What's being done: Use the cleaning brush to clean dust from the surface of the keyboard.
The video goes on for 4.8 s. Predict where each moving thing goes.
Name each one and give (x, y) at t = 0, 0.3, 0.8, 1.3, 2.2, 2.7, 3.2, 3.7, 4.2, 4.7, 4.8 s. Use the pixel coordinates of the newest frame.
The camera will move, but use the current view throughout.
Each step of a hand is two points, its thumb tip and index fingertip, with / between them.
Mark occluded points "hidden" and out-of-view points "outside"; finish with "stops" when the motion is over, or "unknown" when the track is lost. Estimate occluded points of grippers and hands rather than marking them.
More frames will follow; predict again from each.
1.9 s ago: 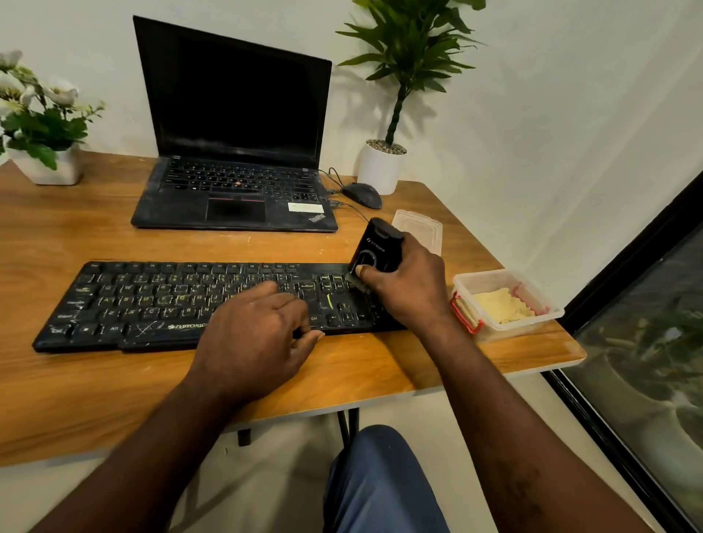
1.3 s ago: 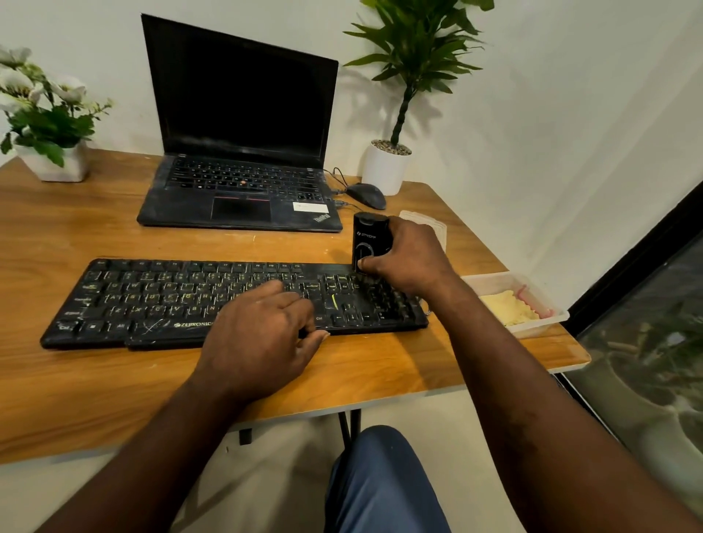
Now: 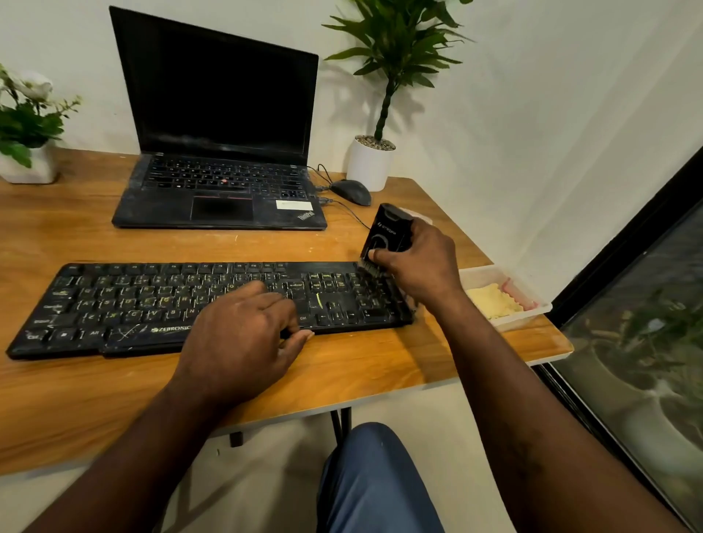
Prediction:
black cleaning brush: (386, 236) (364, 261) (383, 265) (415, 267) (427, 276) (399, 234) (413, 256) (415, 297) (403, 282) (336, 283) (337, 277)
right hand: (370, 250)/(392, 225) (354, 280)/(370, 243) (374, 284)/(388, 247) (397, 285)/(421, 253) (410, 292)/(437, 268) (383, 246)/(407, 227) (396, 274)/(420, 248) (391, 308)/(417, 294) (375, 294)/(400, 277) (317, 299)/(342, 272) (318, 293)/(345, 266)

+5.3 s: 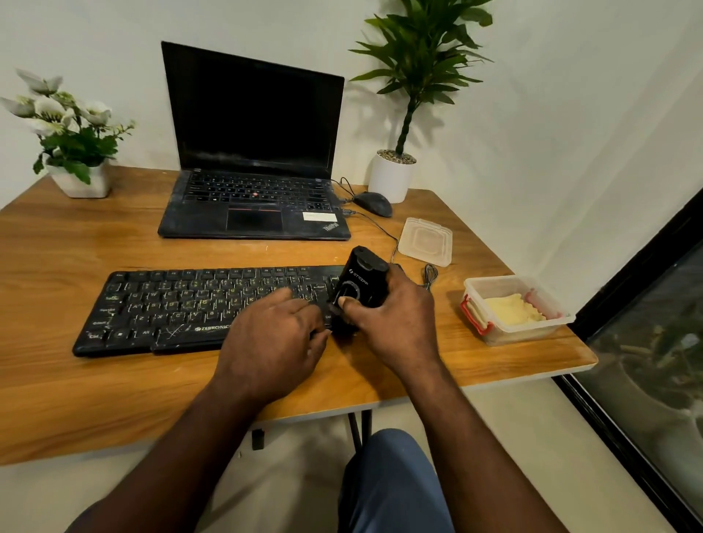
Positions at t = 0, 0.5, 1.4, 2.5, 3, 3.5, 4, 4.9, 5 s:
black cleaning brush: (360, 281) (352, 266) (365, 262) (358, 266) (363, 263) (359, 267) (344, 284) (363, 248) (371, 241)
right hand: (345, 297)/(368, 269) (342, 282)/(359, 248) (361, 284)/(356, 241) (358, 287)/(351, 246) (362, 289)/(352, 245) (353, 289)/(350, 246) (343, 305)/(335, 262) (353, 266)/(363, 229) (358, 260)/(372, 226)

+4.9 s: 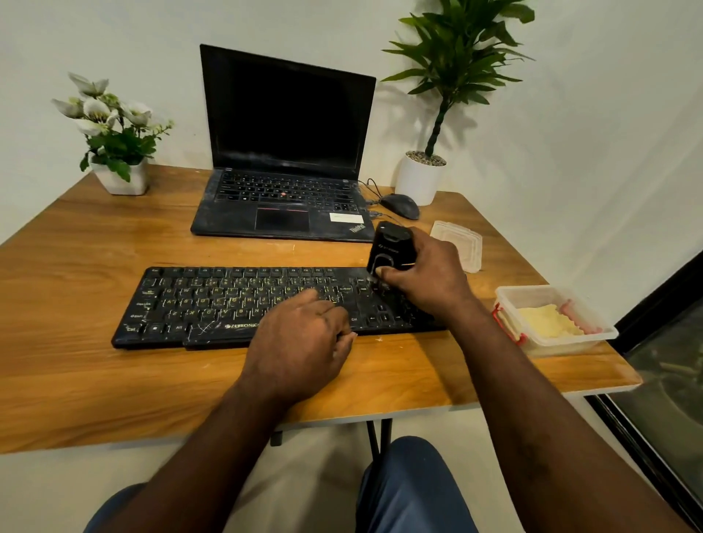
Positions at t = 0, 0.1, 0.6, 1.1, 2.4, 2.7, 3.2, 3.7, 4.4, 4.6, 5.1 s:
black cleaning brush: (391, 252) (400, 245) (387, 244) (378, 253) (405, 247) (391, 265) (395, 252) (383, 240) (400, 259) (368, 271) (358, 235)
right hand: (380, 270)/(392, 233) (385, 264)/(401, 229) (374, 262)/(390, 228) (371, 269)/(383, 235) (392, 266)/(406, 234) (382, 287)/(391, 249) (381, 271)/(396, 235) (371, 258)/(385, 223) (392, 279)/(395, 240) (365, 294)/(364, 253) (355, 253)/(361, 217)

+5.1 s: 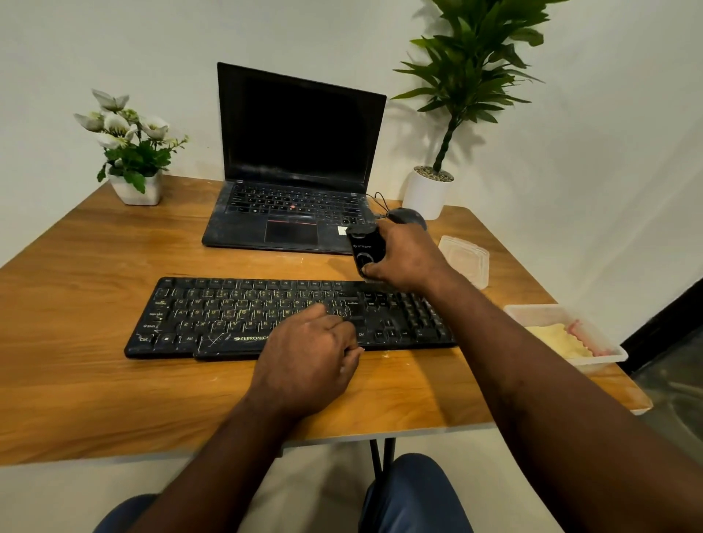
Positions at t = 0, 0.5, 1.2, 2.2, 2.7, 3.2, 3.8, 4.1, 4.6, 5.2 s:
black cleaning brush: (367, 251) (412, 252) (406, 283) (358, 301) (383, 299) (375, 311) (418, 315) stops
left hand: (361, 353)/(350, 350) (361, 357)/(349, 352) (360, 355)/(350, 352) (247, 341)/(227, 316) (253, 337)/(212, 283) (231, 308)/(200, 281) (261, 351)/(231, 285) (265, 372)/(239, 285) (266, 372)/(243, 289) (263, 372)/(244, 290)
right hand: (364, 269)/(370, 233) (406, 270)/(412, 226) (394, 306)/(403, 265) (343, 319)/(369, 287) (358, 315)/(391, 290) (353, 327)/(386, 298) (394, 324)/(428, 301) (393, 323)/(427, 299) (391, 322)/(426, 298) (398, 322)/(433, 299)

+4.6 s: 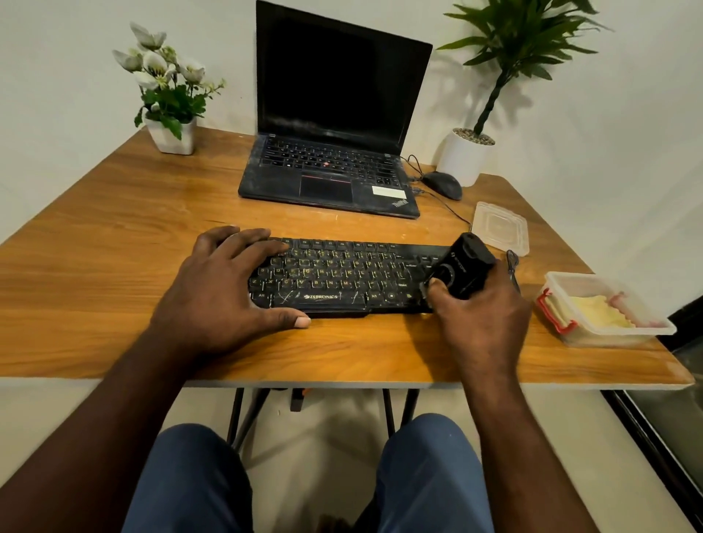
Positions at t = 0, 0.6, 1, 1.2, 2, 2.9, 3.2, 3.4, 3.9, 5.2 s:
black cleaning brush: (460, 268) (463, 268) (415, 272) (485, 273) (385, 267) (403, 243) (373, 240) (437, 233) (424, 224) (384, 225)
right hand: (433, 278)/(470, 256) (440, 279)/(477, 258) (392, 287)/(424, 263) (459, 283)/(495, 264) (364, 282)/(392, 259) (382, 258)/(413, 234) (355, 257)/(381, 226) (416, 246)/(444, 226) (403, 239)/(433, 214) (366, 239)/(392, 214)

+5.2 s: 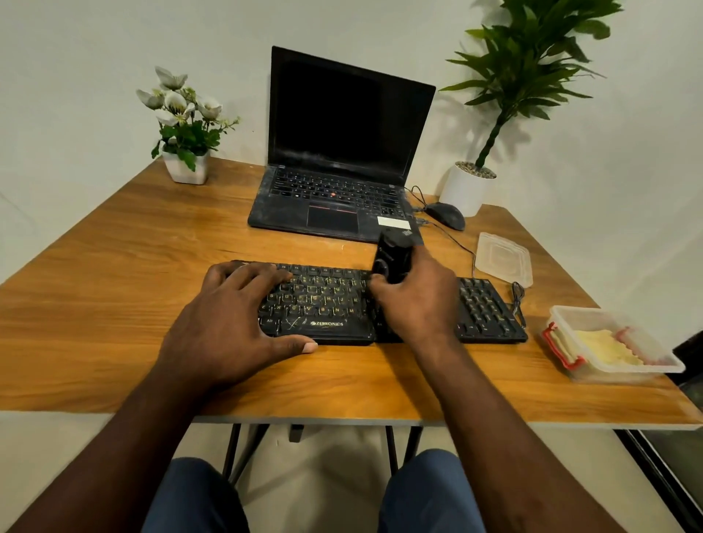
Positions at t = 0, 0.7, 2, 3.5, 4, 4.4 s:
black cleaning brush: (391, 258) (362, 256) (409, 262) (383, 251) (383, 263) (406, 258)
right hand: (373, 272)/(398, 247) (344, 270)/(370, 242) (394, 278)/(418, 246) (369, 270)/(385, 234) (376, 286)/(383, 247) (393, 276)/(409, 243)

